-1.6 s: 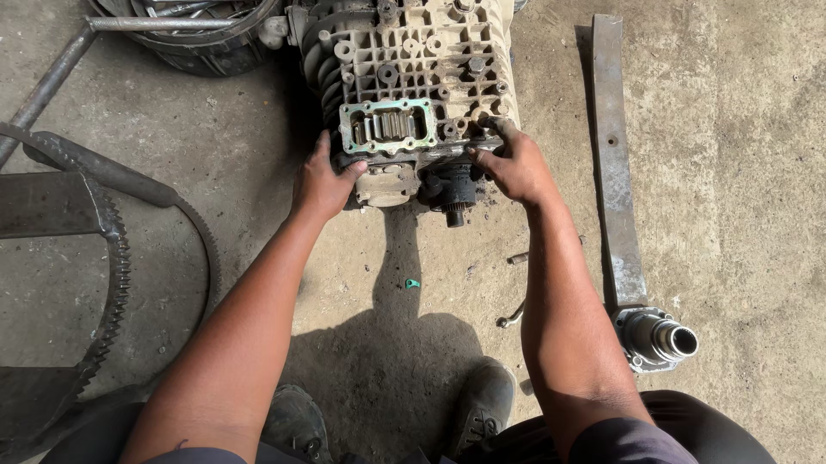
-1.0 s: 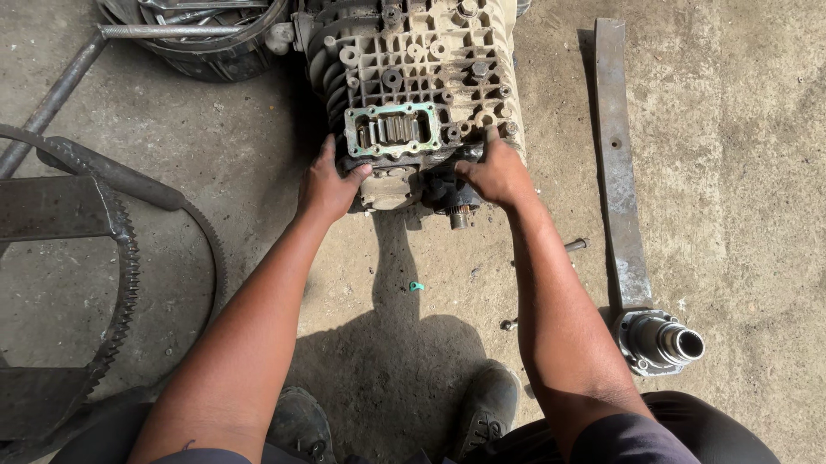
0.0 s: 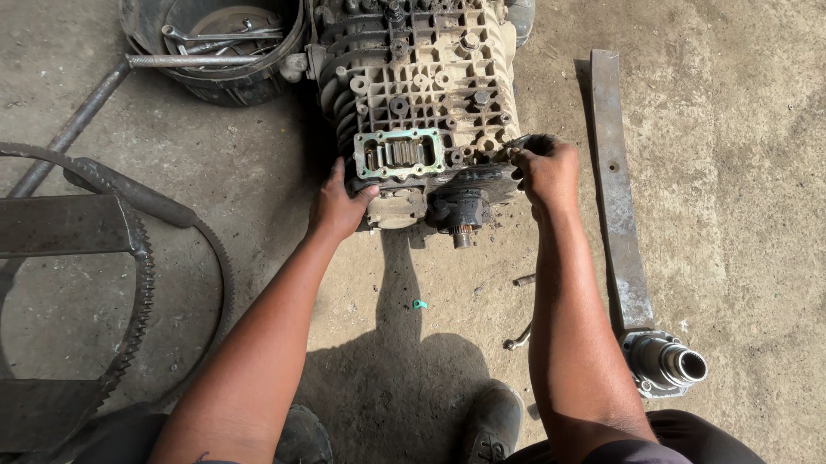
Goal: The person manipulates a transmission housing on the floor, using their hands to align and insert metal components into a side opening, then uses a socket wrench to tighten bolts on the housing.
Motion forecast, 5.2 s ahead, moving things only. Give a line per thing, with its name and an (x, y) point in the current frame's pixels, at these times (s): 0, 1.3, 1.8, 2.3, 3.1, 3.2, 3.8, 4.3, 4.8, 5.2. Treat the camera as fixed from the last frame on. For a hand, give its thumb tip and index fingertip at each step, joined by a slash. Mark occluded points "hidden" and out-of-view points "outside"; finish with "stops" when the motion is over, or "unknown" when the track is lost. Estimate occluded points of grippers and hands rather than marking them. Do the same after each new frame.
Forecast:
small dark metal scraping tool: (520, 146) (495, 161) (467, 160) (458, 166) (507, 175) (493, 182) (446, 196) (485, 196) (480, 203) (473, 209)
right hand: (517, 152)/(516, 147) (499, 158)/(507, 180) (493, 172)/(486, 179) (478, 166)/(475, 179) (507, 185)/(517, 192) (492, 191)/(504, 201) (470, 206)/(472, 206) (503, 212)/(501, 211) (479, 208)/(494, 219) (474, 219)/(487, 230)

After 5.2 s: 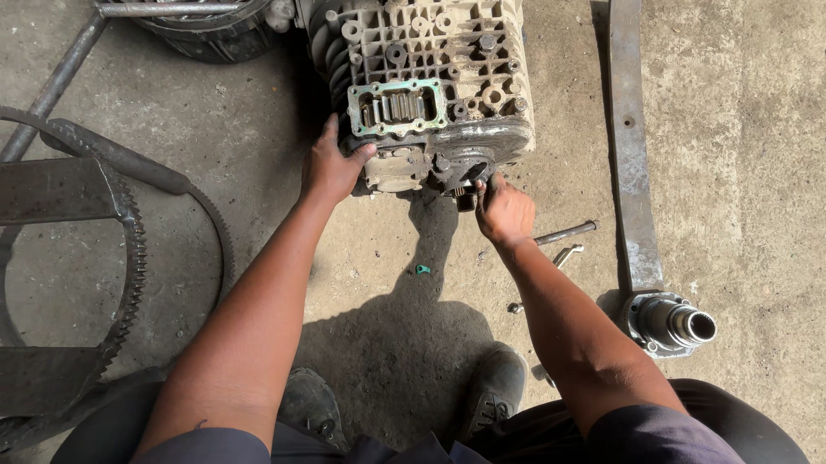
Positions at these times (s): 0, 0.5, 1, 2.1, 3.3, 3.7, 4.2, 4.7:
small dark metal scraping tool: (479, 173) (502, 172) (500, 180) (496, 172) (496, 174) (510, 176) (503, 165) (504, 163)
right hand: (479, 183)/(493, 194) (499, 182)/(510, 194) (503, 183)/(510, 197) (500, 178)/(508, 183) (495, 181)/(502, 194) (509, 183)/(505, 195) (506, 176)/(501, 183) (505, 171)/(498, 182)

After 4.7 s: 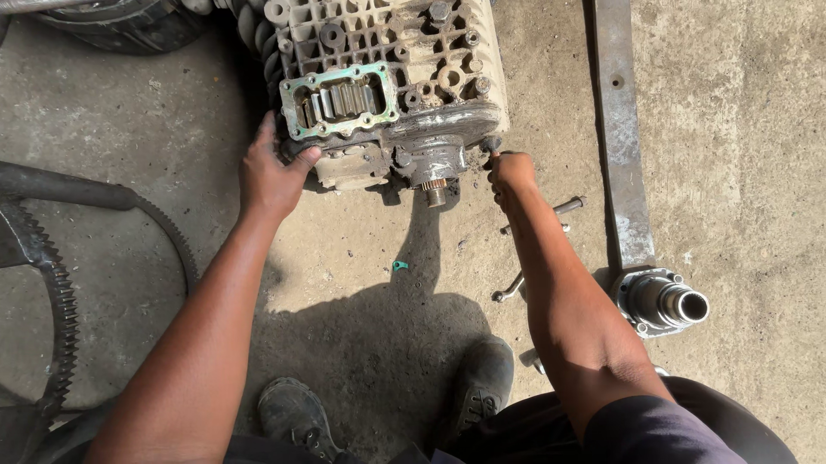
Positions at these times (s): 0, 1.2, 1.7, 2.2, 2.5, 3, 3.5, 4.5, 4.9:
small dark metal scraping tool: (492, 147) (485, 148) (490, 142) (489, 138) (482, 157) (478, 147) (473, 149) (469, 162) (471, 155)
right hand: (493, 155)/(486, 168) (515, 180)/(517, 172) (492, 148)/(486, 159) (493, 146)/(492, 156) (484, 156)/(481, 172) (477, 154)/(474, 165) (478, 163)/(470, 168) (473, 167)/(467, 173) (479, 157)/(479, 166)

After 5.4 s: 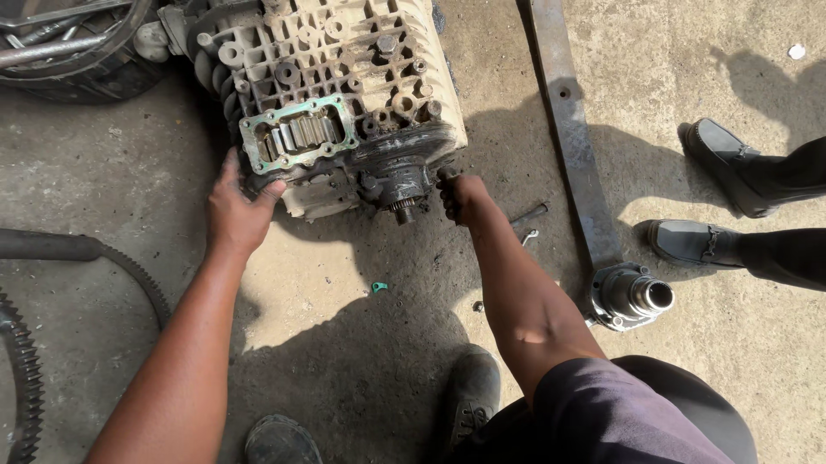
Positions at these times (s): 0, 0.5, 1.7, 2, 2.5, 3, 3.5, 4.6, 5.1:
small dark metal scraping tool: (447, 175) (446, 169) (465, 166) (471, 157) (458, 176) (445, 189) (450, 177) (445, 185) (448, 176)
right hand: (445, 178)/(442, 184) (448, 168)/(441, 175) (465, 162)/(463, 171) (472, 155)/(465, 171) (461, 179)/(451, 186) (442, 185)/(439, 189) (453, 177)/(448, 184) (450, 180)/(440, 186) (455, 176)/(445, 181)

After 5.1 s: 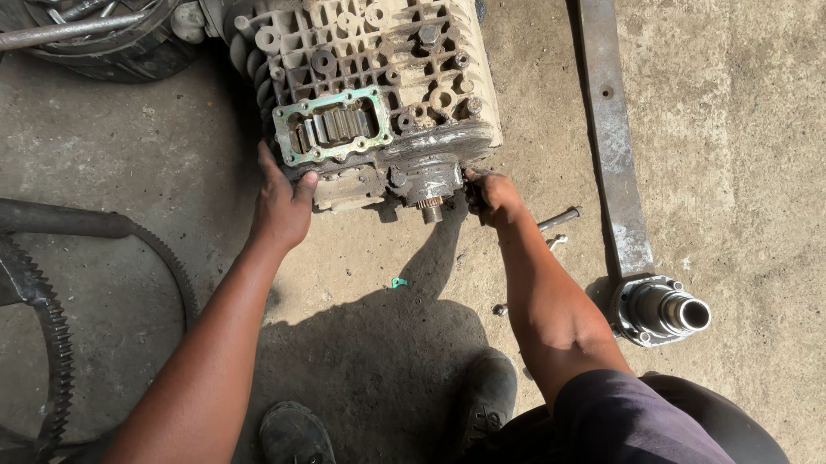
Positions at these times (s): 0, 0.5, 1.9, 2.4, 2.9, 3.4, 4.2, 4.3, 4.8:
small dark metal scraping tool: (472, 178) (470, 186) (487, 164) (494, 163) (478, 163) (444, 156) (475, 158) (505, 145) (463, 142)
right hand: (480, 179)/(470, 183) (470, 183)/(462, 188) (482, 165)/(476, 172) (492, 163)/(487, 170) (477, 162)/(471, 168) (446, 156)/(451, 165) (471, 151)/(471, 160) (498, 145)/(493, 157) (459, 138)/(463, 155)

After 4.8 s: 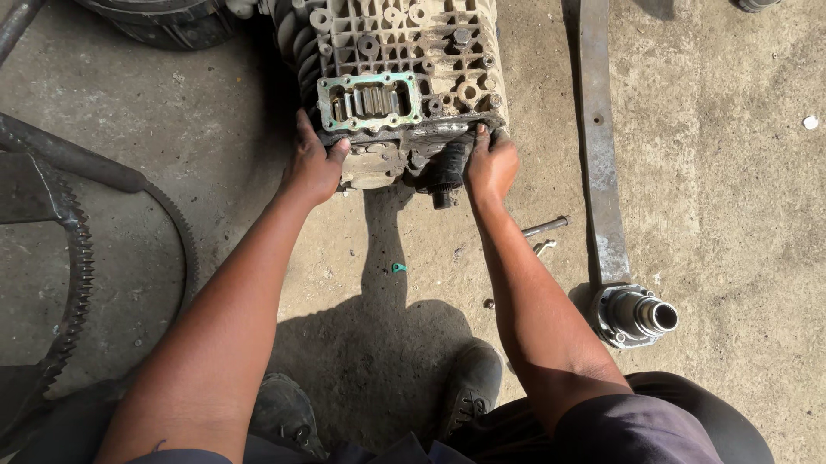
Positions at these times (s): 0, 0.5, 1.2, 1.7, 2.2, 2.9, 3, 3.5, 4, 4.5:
small dark metal scraping tool: (480, 130) (419, 141) (346, 168) (334, 187) (392, 188) (384, 191) (384, 192) (372, 194) stops
right hand: (478, 126)/(479, 143) (416, 146)/(419, 166) (362, 176)/(365, 180) (334, 185)/(339, 189) (394, 189)/(387, 194) (387, 190)/(379, 194) (388, 193)/(380, 199) (374, 194)/(367, 201) stops

